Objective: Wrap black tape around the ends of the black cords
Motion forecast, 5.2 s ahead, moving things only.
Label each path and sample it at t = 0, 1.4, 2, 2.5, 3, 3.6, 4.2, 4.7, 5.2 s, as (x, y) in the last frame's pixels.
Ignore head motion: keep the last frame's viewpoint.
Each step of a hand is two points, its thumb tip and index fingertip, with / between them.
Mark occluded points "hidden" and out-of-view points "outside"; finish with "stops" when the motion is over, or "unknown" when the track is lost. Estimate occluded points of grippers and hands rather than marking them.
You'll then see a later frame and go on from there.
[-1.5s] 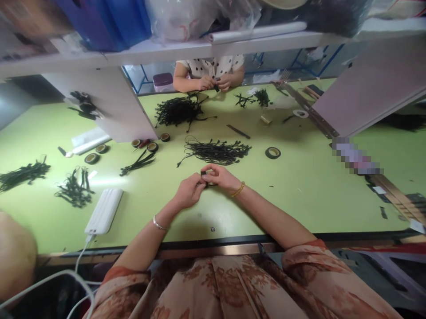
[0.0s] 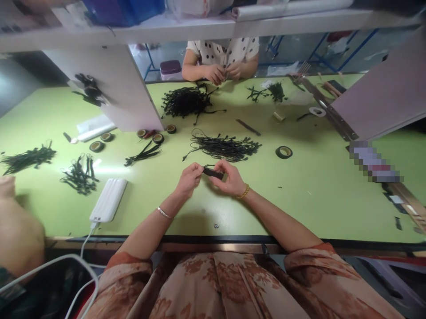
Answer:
black tape roll: (213, 173) (210, 173) (213, 175) (218, 166) (215, 168) (206, 171) (210, 187) (218, 164) (210, 174)
black cord: (205, 167) (214, 165) (210, 175) (219, 178) (216, 174) (212, 168) (216, 173) (219, 177) (209, 167)
left hand: (204, 167)/(199, 172) (205, 171)/(202, 174) (210, 180)/(209, 183) (213, 180)/(212, 183) unknown
right hand: (211, 178)/(217, 173) (227, 152)/(227, 158) (209, 168)/(212, 170) (217, 164)/(226, 158) (217, 175)/(223, 165) (228, 155)/(231, 160) (206, 174)/(207, 175) (219, 166)/(227, 156) (213, 186)/(211, 175)

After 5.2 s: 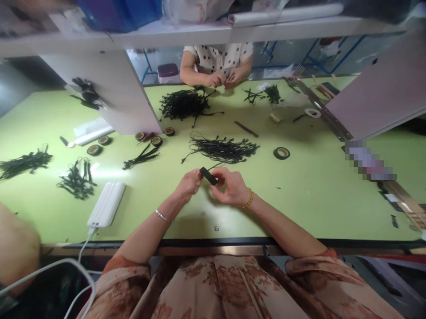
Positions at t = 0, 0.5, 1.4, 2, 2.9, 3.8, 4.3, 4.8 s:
black tape roll: (208, 176) (209, 176) (213, 178) (216, 174) (214, 176) (210, 178) (210, 175) (217, 172)
black cord: (208, 169) (201, 167) (204, 174) (206, 178) (207, 169) (206, 170) (207, 174) (218, 183)
left hand: (203, 168)/(199, 178) (202, 167)/(196, 176) (216, 189)/(208, 190) (207, 179)/(204, 184) (204, 175)/(203, 181) (202, 174)/(201, 180) (207, 178)/(204, 182) (216, 188)/(210, 190)
right hand: (212, 189)/(210, 177) (216, 188)/(211, 177) (221, 172)/(214, 169) (220, 178)/(224, 168) (212, 182)/(210, 168) (206, 186)/(213, 180) (217, 167)/(215, 167) (217, 169)/(221, 162)

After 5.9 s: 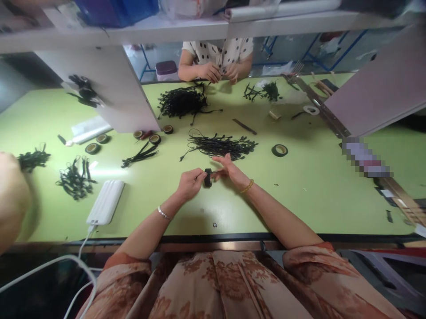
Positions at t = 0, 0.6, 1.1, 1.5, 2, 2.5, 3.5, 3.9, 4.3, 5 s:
black tape roll: (208, 178) (215, 169) (209, 172) (210, 171) (212, 169) (216, 166) (213, 170) (216, 168) (204, 173) (210, 166)
black cord: (206, 175) (216, 180) (202, 166) (205, 175) (206, 174) (207, 174) (209, 177) (210, 178) (198, 168) (204, 172)
left hand: (205, 174)/(203, 181) (212, 182)/(206, 187) (202, 164)/(195, 176) (208, 176)/(205, 183) (210, 179)/(209, 183) (207, 176)/(203, 181) (211, 180)/(208, 183) (210, 178)/(206, 188) (200, 164)/(193, 177) (205, 176)/(206, 176)
right hand: (224, 154)/(211, 161) (217, 169)/(223, 159) (214, 183)/(216, 174) (220, 156)/(212, 162) (211, 169)/(215, 162) (219, 167)/(226, 160) (210, 167)/(215, 162) (219, 164)/(226, 160) (206, 177)/(212, 169) (216, 162)/(216, 159)

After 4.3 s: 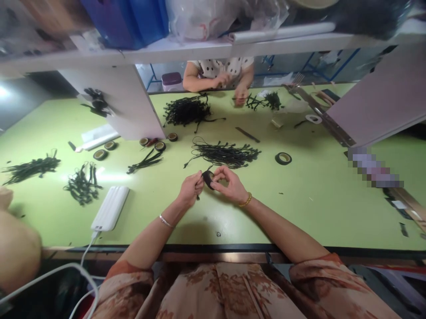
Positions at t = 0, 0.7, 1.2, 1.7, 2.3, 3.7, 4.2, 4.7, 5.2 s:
black tape roll: (208, 180) (214, 173) (215, 176) (214, 176) (214, 178) (211, 179) (215, 174) (218, 177) (217, 179)
black cord: (202, 175) (208, 179) (214, 185) (204, 176) (207, 175) (203, 178) (209, 183) (217, 190) (206, 177)
left hand: (204, 171)/(198, 184) (209, 183)/(210, 183) (210, 189)/(210, 191) (202, 176)/(202, 181) (209, 175)/(205, 181) (205, 172)/(197, 183) (213, 184)/(213, 186) (218, 191)/(213, 195) (208, 174)/(201, 185)
right hand: (211, 185)/(216, 176) (220, 169)/(220, 167) (217, 173)/(223, 166) (219, 172)/(223, 171) (211, 183)/(217, 172) (212, 180)/(216, 175) (217, 170)/(215, 165) (220, 173)/(227, 168) (222, 179)/(226, 174)

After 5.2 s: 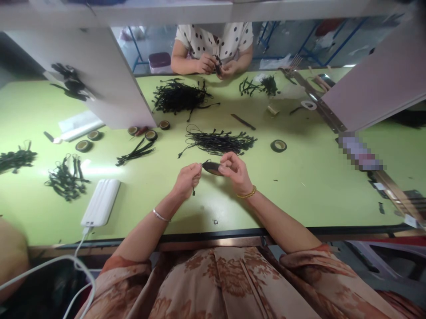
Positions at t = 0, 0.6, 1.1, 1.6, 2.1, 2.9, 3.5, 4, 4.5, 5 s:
black tape roll: (213, 168) (208, 172) (207, 169) (211, 178) (211, 176) (212, 179) (211, 177) (202, 178) (207, 178) (207, 178)
black cord: (201, 167) (198, 169) (200, 167) (206, 172) (201, 170) (203, 174) (206, 175) (195, 165) (199, 171) (196, 179)
left hand: (204, 164)/(197, 175) (202, 168)/(202, 173) (200, 169)/(201, 171) (208, 169)/(203, 173) (204, 168)/(202, 173) (204, 172)/(201, 176) (205, 174)/(202, 179) (196, 158)/(195, 170) (206, 166)/(200, 178) (205, 163)/(203, 176)
right hand: (218, 168)/(222, 163) (212, 167)/(211, 162) (208, 172)/(207, 160) (206, 176)/(204, 172) (205, 174)/(203, 172) (204, 177)/(205, 176) (206, 176)/(206, 177) (198, 181)/(198, 172) (200, 169)/(205, 170) (206, 166)/(207, 172)

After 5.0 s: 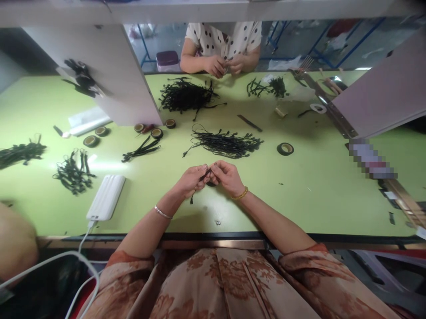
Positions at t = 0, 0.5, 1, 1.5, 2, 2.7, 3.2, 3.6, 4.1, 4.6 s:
black cord: (202, 179) (207, 172) (215, 169) (140, 148) stops
black cord: hidden hidden hidden hidden hidden hidden hidden (235, 135) (243, 131) (212, 154)
left hand: (211, 163)/(208, 176) (212, 167)/(207, 176) (215, 174)/(212, 181) (156, 151)/(151, 143) (178, 155)/(178, 152) (187, 159)/(188, 157) (189, 159)/(189, 157) (188, 158)/(190, 157) (191, 158)/(193, 156) (201, 164)/(204, 161)
right hand: (212, 166)/(212, 171) (212, 165)/(212, 168) (219, 158)/(228, 166) (235, 148)/(234, 149) (228, 154)/(228, 156) (221, 155)/(220, 153) (221, 155)/(220, 154) (239, 128)/(238, 127) (257, 113)/(259, 114) (222, 140)/(223, 141)

